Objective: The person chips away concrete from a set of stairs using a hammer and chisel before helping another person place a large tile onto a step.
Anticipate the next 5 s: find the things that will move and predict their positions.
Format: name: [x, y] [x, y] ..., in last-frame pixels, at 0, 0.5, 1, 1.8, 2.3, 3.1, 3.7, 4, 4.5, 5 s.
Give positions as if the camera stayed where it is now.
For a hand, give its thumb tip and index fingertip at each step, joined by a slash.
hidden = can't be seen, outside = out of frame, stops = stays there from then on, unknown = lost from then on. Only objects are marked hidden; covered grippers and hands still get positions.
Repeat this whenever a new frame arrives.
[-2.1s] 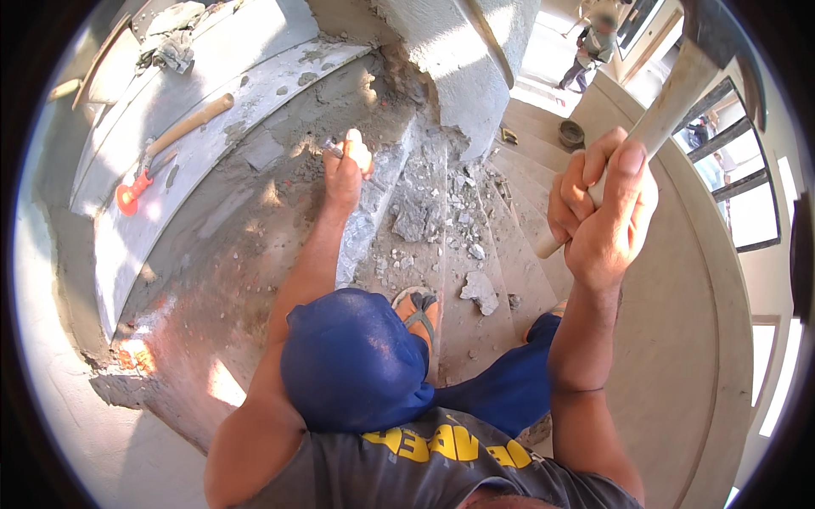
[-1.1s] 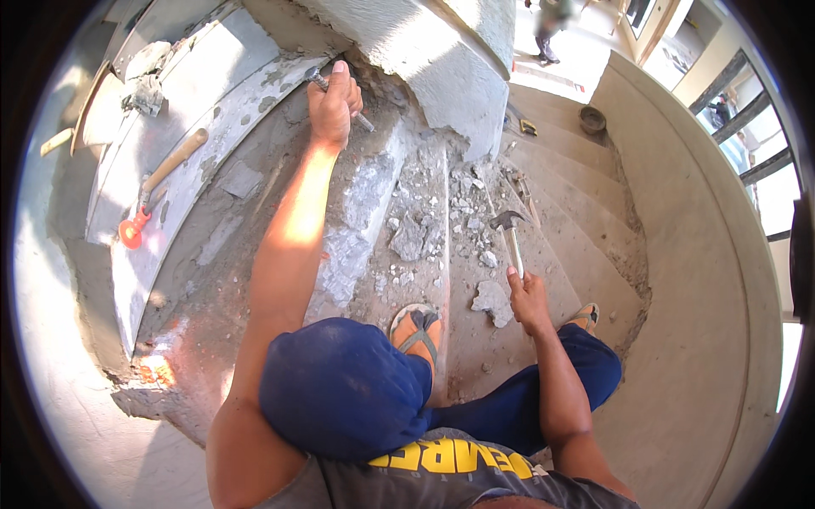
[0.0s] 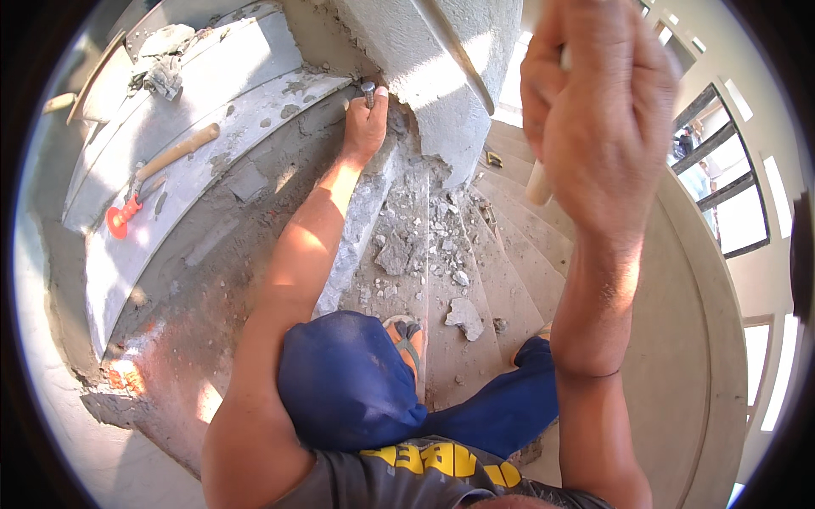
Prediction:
claw hammer with pale handle: [540, 182] [527, 194] [529, 182] [406, 92] [400, 91] [535, 101] [514, 60] [387, 70] [395, 67] [404, 64]
right hand: outside/[531, 64] [514, 3]/[502, 86] outside/[493, 69] [429, 89]/[453, 125] [427, 82]/[461, 104] unknown

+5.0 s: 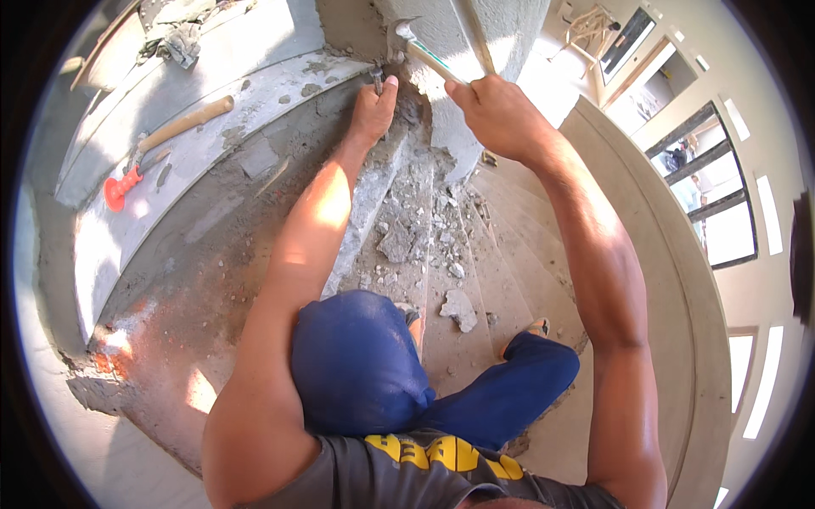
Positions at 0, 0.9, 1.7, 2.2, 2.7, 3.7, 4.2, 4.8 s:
claw hammer with pale handle: [432, 60] [468, 24] [538, 160] [547, 155] [481, 35] [441, 45] [470, 108] [522, 241]
steel chisel: [378, 85] [382, 87] [374, 88] [378, 87] [382, 91] [383, 93] [377, 101] [441, 246]
left hand: [393, 78]/[383, 105] [398, 82]/[387, 109] [395, 84]/[385, 111] [393, 83]/[383, 111] [393, 84]/[384, 112] [396, 88]/[389, 116] [394, 94]/[388, 119] [453, 236]/[438, 242]
right hand: [450, 78]/[467, 102] [457, 43]/[479, 74] [478, 12]/[489, 41] [479, 25]/[518, 69] [476, 62]/[493, 90] [444, 65]/[467, 101] [480, 148]/[493, 183] [517, 258]/[515, 280]

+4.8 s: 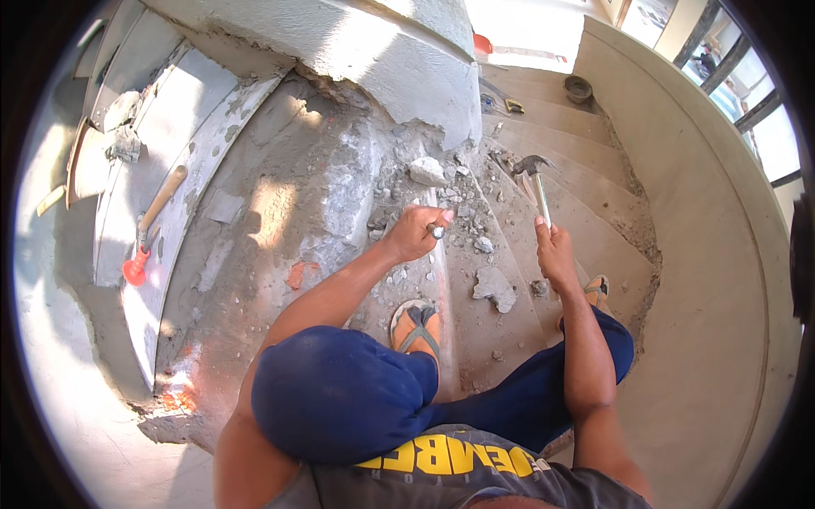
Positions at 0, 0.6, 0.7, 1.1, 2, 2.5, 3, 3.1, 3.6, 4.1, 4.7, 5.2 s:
claw hammer with pale handle: [540, 197] [505, 235] [503, 239] [491, 228] [544, 177] [474, 153] [442, 174] [492, 156] [468, 133] [521, 138] [347, 179] [355, 173]
steel chisel: [436, 230] [296, 171] [323, 167] [321, 170] [349, 167] [345, 178] [333, 174] [313, 173] [326, 174] [324, 176] [338, 168] [340, 168]
left hand: [446, 216]/[433, 226] [312, 137]/[314, 172] [315, 134]/[314, 170] [342, 151]/[333, 187] [369, 169]/[342, 197] [373, 171]/[340, 199] [347, 158]/[334, 192] [323, 149]/[319, 182] [337, 166]/[336, 192] [346, 164]/[344, 195] [351, 159]/[343, 193] [352, 161]/[342, 197]
right hand: [539, 220]/[542, 246] [503, 257]/[513, 271] [501, 259]/[511, 274] [495, 254]/[505, 268] [510, 236]/[494, 243] [459, 231]/[458, 242] [442, 220]/[446, 239] [473, 207]/[473, 238] [410, 222]/[421, 233] [389, 220]/[408, 228] [382, 220]/[407, 224] [395, 212]/[412, 227]

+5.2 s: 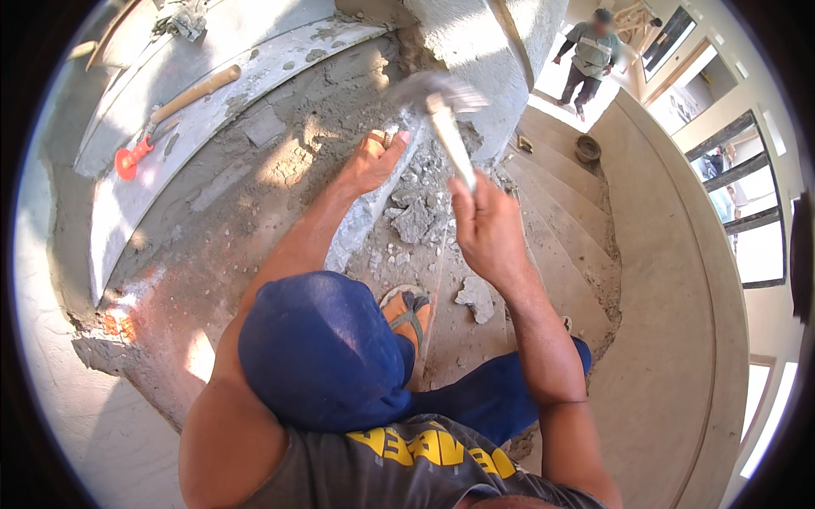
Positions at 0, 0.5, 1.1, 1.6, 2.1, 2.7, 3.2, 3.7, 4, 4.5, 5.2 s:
claw hammer with pale handle: [452, 143] [490, 138] [506, 233] [501, 230] [551, 213] [658, 226] [697, 257] [716, 284] [465, 181] [458, 179] [724, 269]
steel chisel: [388, 137] [381, 136] [339, 139] [363, 147] [390, 147] [394, 154] [399, 152] stops
left hand: [405, 135]/[378, 165] [398, 134]/[378, 161] [345, 109]/[342, 142] [386, 135]/[368, 167] [410, 149]/[384, 172] [414, 157]/[391, 171] [414, 157]/[383, 168] [414, 161]/[387, 171] [416, 160]/[384, 168] [418, 166]/[387, 172] [415, 159]/[389, 170]
right hand: [480, 189]/[481, 208] [475, 195]/[481, 213] [507, 253]/[507, 277] [500, 249]/[501, 271] [536, 244]/[516, 264] [605, 242]/[568, 262] [634, 248]/[592, 258] [672, 268]/[616, 270] [468, 213]/[476, 234] [470, 212]/[476, 234] [707, 258]/[647, 252]

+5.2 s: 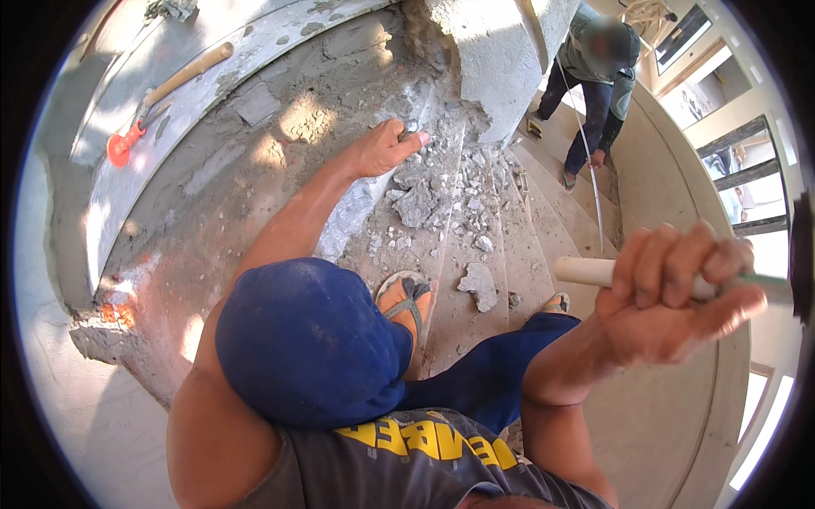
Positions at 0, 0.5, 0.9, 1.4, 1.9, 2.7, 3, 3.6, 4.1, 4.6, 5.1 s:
claw hammer with pale handle: [751, 288] [755, 278] [550, 119] [609, 172] [604, 173] [638, 33] [397, 99] hidden [514, 88] [471, 21] [462, 62]
steel chisel: [407, 131] [402, 129] [395, 129] [335, 104] [332, 104] [352, 110] [335, 109] [318, 105] [321, 100] stops
left hand: [422, 139]/[395, 150] [417, 137]/[391, 149] [415, 135]/[387, 154] [362, 92]/[347, 126] [355, 77]/[336, 110] [373, 112]/[363, 129] [366, 114]/[352, 139] [355, 100]/[346, 128] [349, 89]/[341, 119] stops
right hand: [734, 273]/[673, 259] [733, 265]/[666, 262] [544, 181]/[530, 204] [592, 206]/[555, 215] [585, 207]/[547, 208] [569, 126]/[535, 163] [428, 136]/[452, 161] outside/[509, 39] outside unknown

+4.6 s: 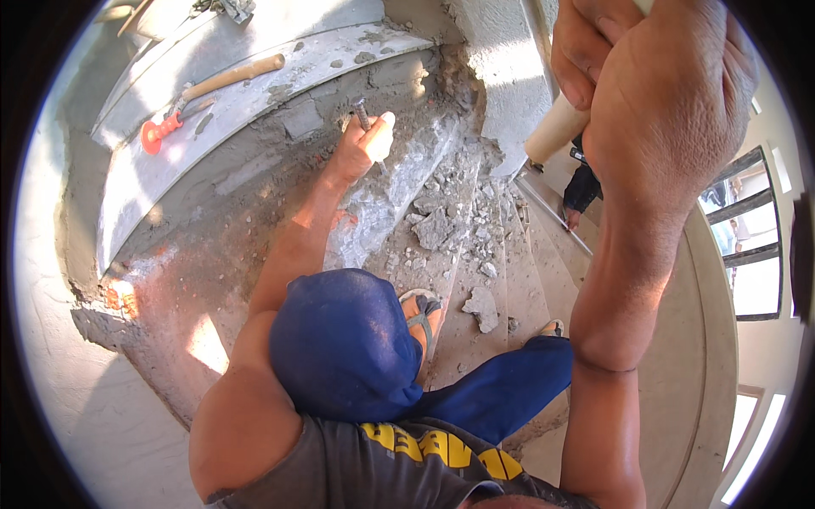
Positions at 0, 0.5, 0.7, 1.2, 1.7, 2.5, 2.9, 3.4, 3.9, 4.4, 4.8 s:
claw hammer with pale handle: [555, 127] [538, 140] [422, 104] [446, 121] [536, 247] [556, 222] [465, 219] [493, 213] [502, 194] [525, 188] [482, 206]
steel chisel: [365, 123] [366, 122] [368, 125] [362, 137] [357, 153] [409, 170] [410, 180] [420, 167] stops
left hand: [388, 115]/[380, 141] [390, 115]/[376, 145] [392, 119]/[381, 147] [386, 129]/[372, 155] [361, 127]/[358, 154] [436, 172]/[407, 189] [448, 175]/[428, 191] [444, 178]/[409, 191] [440, 184]/[404, 196] [435, 181]/[406, 191] [437, 178]/[409, 188]

